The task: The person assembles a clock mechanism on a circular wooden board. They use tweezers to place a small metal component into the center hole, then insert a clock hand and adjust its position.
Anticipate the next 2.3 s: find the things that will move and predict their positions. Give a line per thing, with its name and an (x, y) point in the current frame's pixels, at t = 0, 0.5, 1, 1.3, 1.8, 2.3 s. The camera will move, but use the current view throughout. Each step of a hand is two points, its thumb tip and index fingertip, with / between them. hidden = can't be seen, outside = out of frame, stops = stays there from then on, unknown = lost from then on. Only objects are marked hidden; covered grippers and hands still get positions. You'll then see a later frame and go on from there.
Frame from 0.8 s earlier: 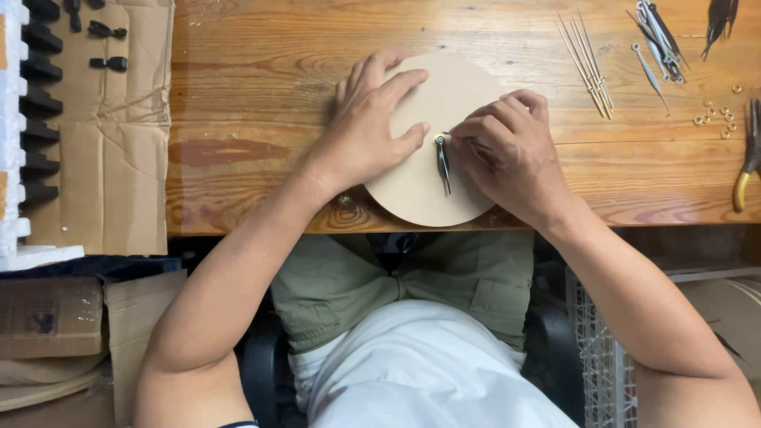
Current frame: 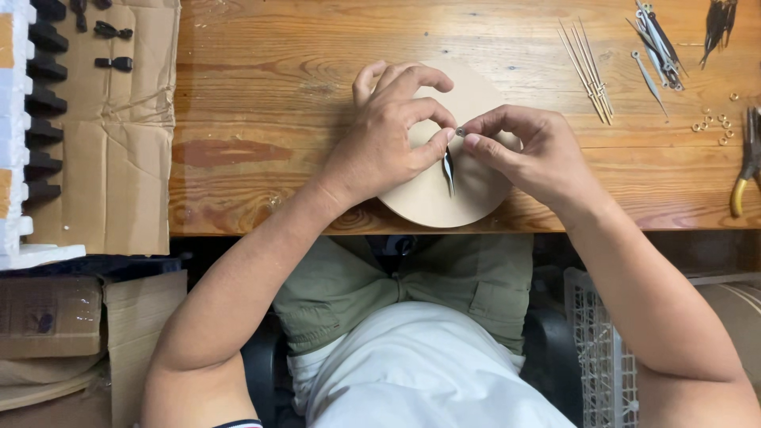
thin metal clock second hand: (460, 132) (461, 131) (453, 137) (449, 138) stops
left hand: (451, 133)/(447, 136) (446, 133)/(448, 121) (429, 152)/(430, 128) (430, 151)/(427, 131) (432, 148)/(424, 142) (439, 146)/(429, 145)
right hand: (465, 142)/(464, 138) (466, 140)/(468, 136) (460, 141)/(464, 137) (457, 140)/(458, 137) (453, 144)/(451, 143) (449, 148)/(449, 145)

